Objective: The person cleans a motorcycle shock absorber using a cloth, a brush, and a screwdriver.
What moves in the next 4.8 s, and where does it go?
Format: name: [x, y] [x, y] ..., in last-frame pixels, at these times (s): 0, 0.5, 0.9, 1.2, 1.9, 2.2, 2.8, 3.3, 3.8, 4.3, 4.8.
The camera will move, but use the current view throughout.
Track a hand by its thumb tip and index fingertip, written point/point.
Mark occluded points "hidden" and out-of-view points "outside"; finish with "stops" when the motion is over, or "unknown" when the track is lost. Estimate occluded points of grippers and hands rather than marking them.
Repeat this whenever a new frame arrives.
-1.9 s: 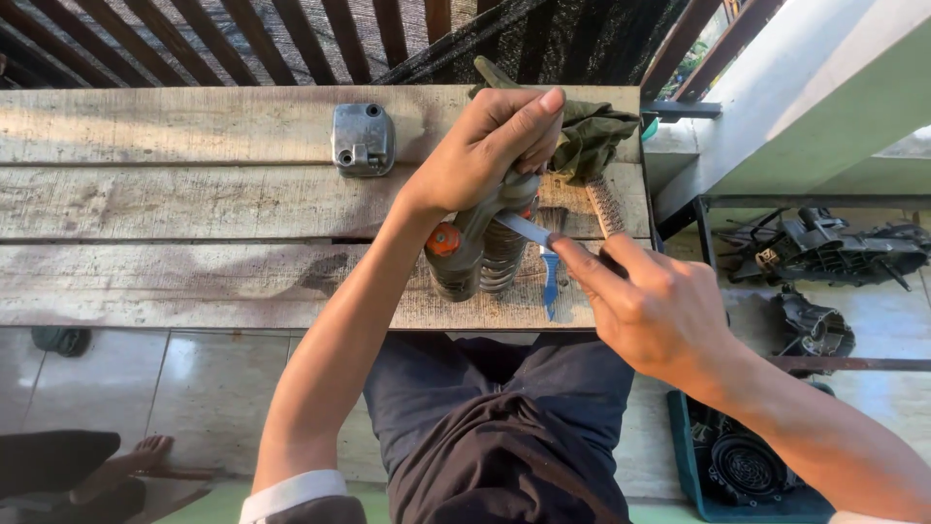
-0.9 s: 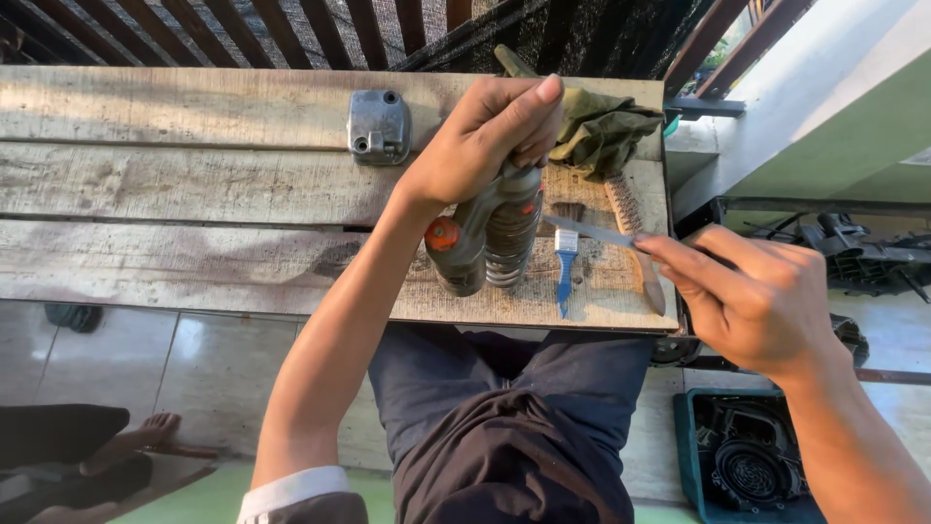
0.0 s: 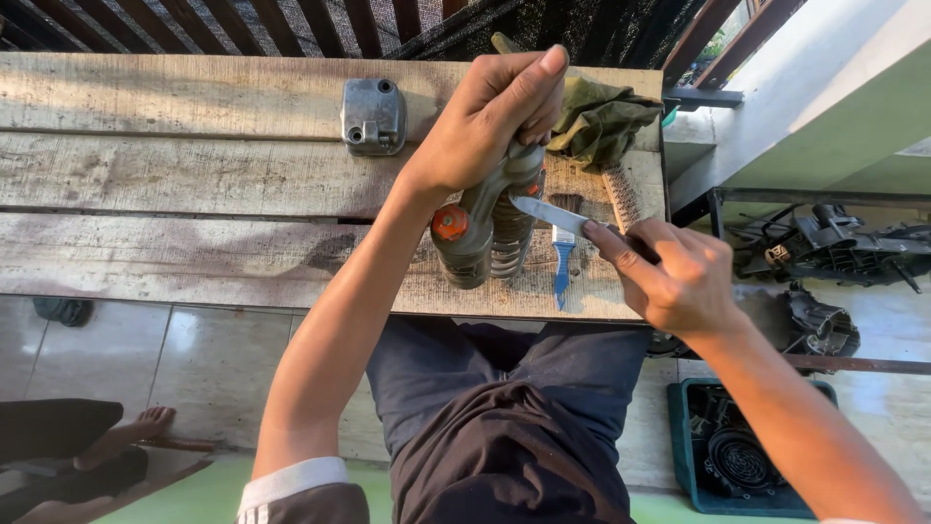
dirty shock absorber with orange cap: [487, 214] [490, 217] [486, 215] [487, 213] [513, 246] [512, 245] [518, 243] stops
knife with dark handle: [579, 224] [583, 236] [583, 229] [595, 237] [587, 255] [582, 259] [586, 253] [577, 261] [584, 262] [592, 253] [607, 257]
left hand: [549, 59]/[527, 118] [546, 62]/[529, 120] [545, 60]/[529, 118] [538, 56]/[524, 115] [557, 80]/[550, 141] [558, 78]/[552, 141] [554, 73]/[549, 137] stops
right hand: [621, 241]/[589, 230] [609, 262]/[599, 240] [627, 250]/[603, 231] [618, 264]/[611, 241] [608, 299]/[605, 265] [597, 300]/[595, 266] [590, 293]/[595, 261] [593, 304]/[593, 267] [597, 302]/[600, 268] [607, 294]/[606, 262] [624, 281]/[621, 257]

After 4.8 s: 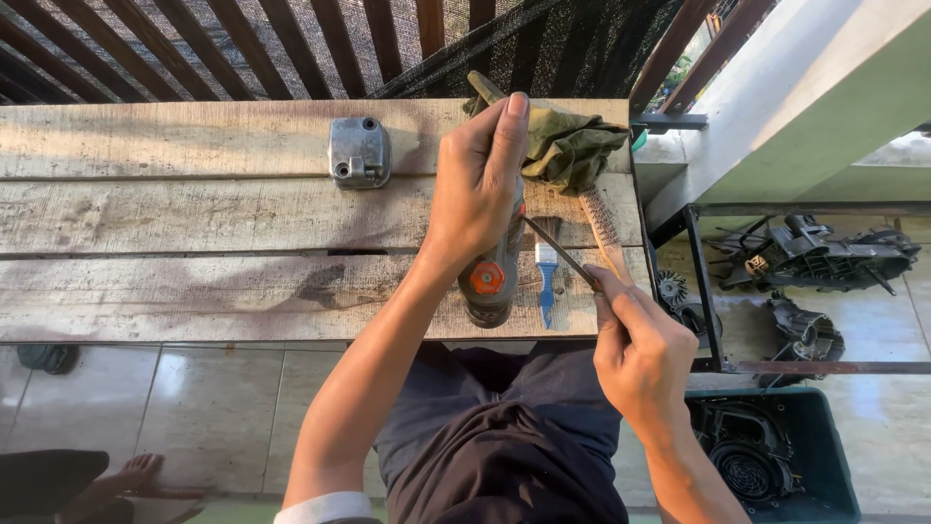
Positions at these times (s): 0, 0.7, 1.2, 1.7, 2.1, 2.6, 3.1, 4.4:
knife with dark handle: [582, 272] [593, 269] [598, 267] [592, 261] [591, 261] [598, 258] [593, 264] [581, 274]
right hand: [600, 294]/[595, 271] [619, 287]/[611, 260] [621, 278]/[615, 256] [616, 273]/[609, 246] [615, 273]/[610, 248] [618, 270]/[613, 247] [613, 277]/[608, 252] [605, 282]/[599, 257]

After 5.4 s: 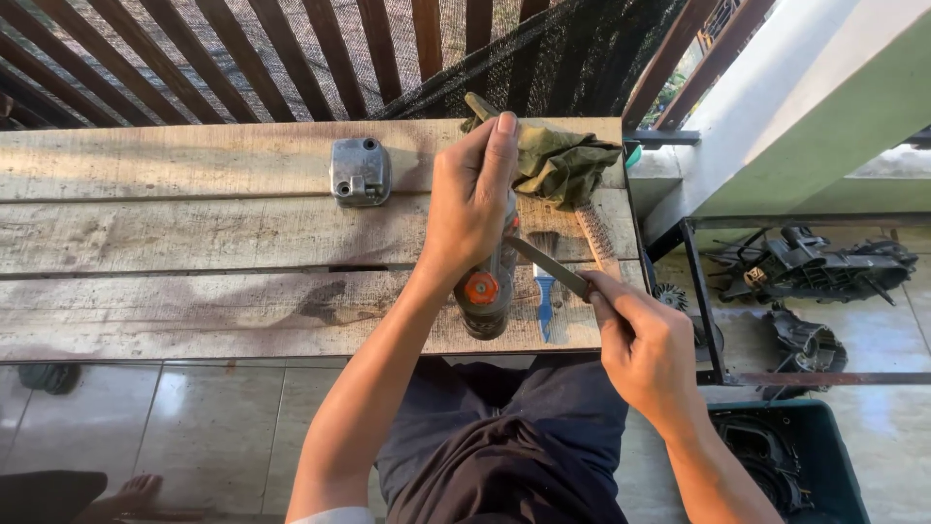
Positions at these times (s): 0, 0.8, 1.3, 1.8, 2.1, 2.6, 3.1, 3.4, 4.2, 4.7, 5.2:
knife with dark handle: [575, 282] [576, 278] [579, 281] [581, 278] [584, 272] [586, 268] [582, 274] [586, 274] [580, 284] [573, 281] [588, 267]

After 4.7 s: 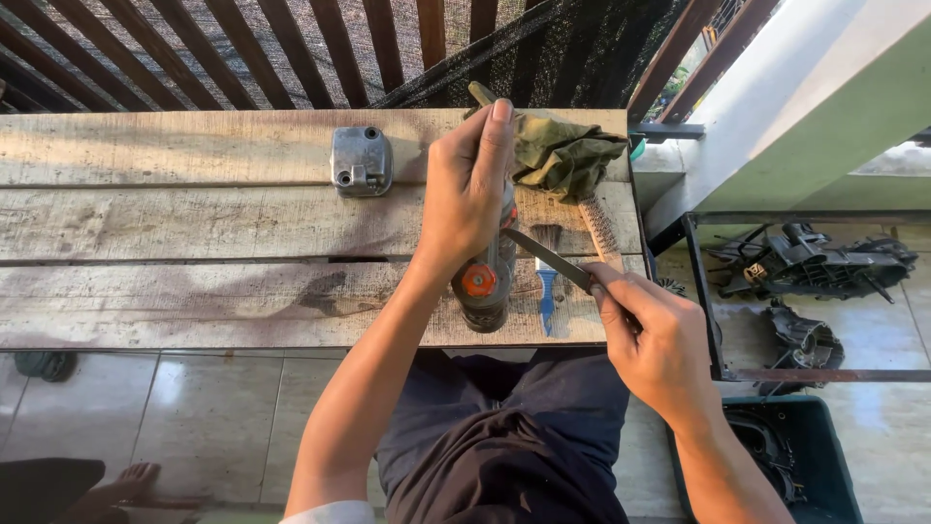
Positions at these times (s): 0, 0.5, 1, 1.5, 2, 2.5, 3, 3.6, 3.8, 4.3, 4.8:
dirty shock absorber with orange cap: [492, 262] [496, 264] [496, 263] [496, 263] [497, 262] [497, 259] [497, 264] [502, 255] [509, 252] stops
knife with dark handle: [579, 277] [595, 262] [597, 259] [594, 262] [594, 264] [591, 259] [595, 261] [570, 264] [576, 256] [593, 238] [580, 261]
left hand: [503, 110]/[507, 161] [512, 112]/[512, 164] [515, 112]/[514, 164] [513, 111]/[513, 164] [515, 108]/[515, 160] [512, 105]/[514, 157] [517, 109]/[516, 161] [495, 95]/[503, 150] stops
right hand: [601, 288]/[594, 267] [617, 276]/[613, 252] [617, 276]/[611, 248] [614, 276]/[608, 248] [617, 280]/[606, 252] [611, 271]/[605, 243] [614, 273]/[610, 245] [592, 278]/[588, 255] [597, 266]/[592, 247] [614, 251]/[606, 220] [607, 281]/[598, 253]

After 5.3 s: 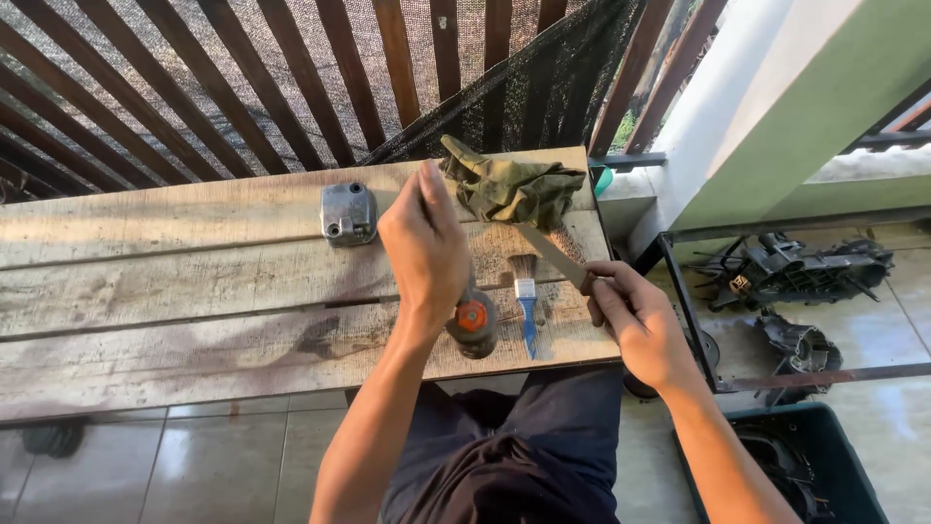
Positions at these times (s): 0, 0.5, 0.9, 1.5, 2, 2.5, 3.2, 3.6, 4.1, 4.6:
dirty shock absorber with orange cap: [471, 303] [461, 332] [456, 324] [468, 327] [472, 330] [469, 327] [469, 329] [468, 325] [473, 318] [469, 316]
knife with dark handle: [575, 272] [530, 307] [537, 313] [535, 285] [536, 278] [532, 286] [533, 287] [531, 290] [527, 304] [527, 294]
left hand: [428, 168]/[444, 213] [435, 198]/[442, 234] [432, 202]/[441, 236] [448, 198]/[453, 232] [455, 201]/[459, 234] [451, 200]/[456, 233] [453, 202]/[458, 234] [448, 195]/[459, 230] [443, 191]/[455, 227] [440, 190]/[455, 225]
right hand: [596, 294]/[581, 280] [548, 314]/[531, 283] [555, 319]/[533, 294] [550, 296]/[529, 273] [551, 294]/[530, 271] [549, 296]/[530, 278] [549, 296]/[530, 279] [548, 305]/[524, 275] [543, 323]/[520, 289] [545, 313]/[520, 276]

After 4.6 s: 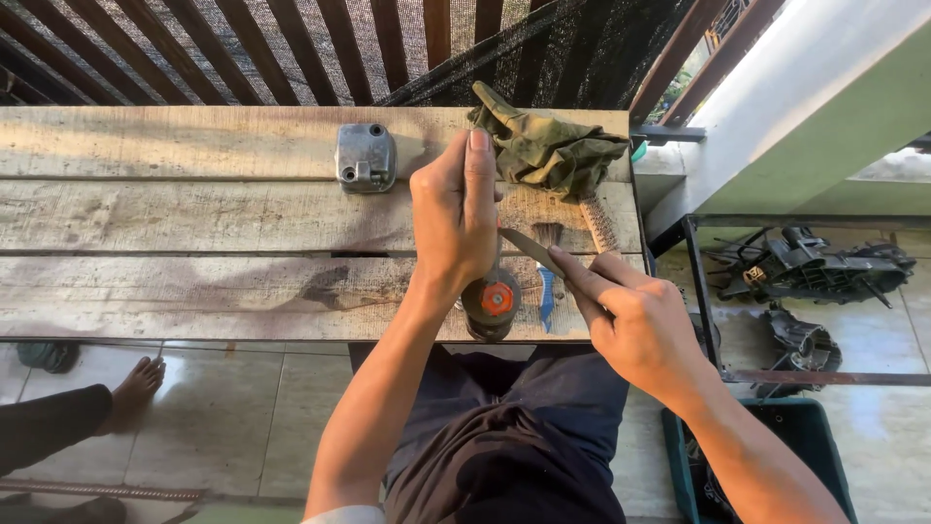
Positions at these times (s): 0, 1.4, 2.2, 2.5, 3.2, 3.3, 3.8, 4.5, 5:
knife with dark handle: [556, 265] [558, 245] [550, 267] [558, 254] [542, 261] [548, 260] [535, 259] [541, 276] [546, 274]
left hand: [475, 135]/[485, 179] [471, 135]/[485, 180] [478, 134]/[489, 181] [483, 134]/[490, 180] [460, 130]/[475, 178] [465, 133]/[478, 180] [451, 131]/[468, 179] [465, 134]/[477, 180] [476, 137]/[484, 182]
right hand: [573, 287]/[550, 244] [578, 275]/[545, 238] [574, 289]/[550, 254] [593, 291]/[559, 247] [574, 292]/[549, 259] [578, 287]/[548, 251] [576, 293]/[538, 246] [569, 304]/[545, 264] [578, 304]/[546, 264]

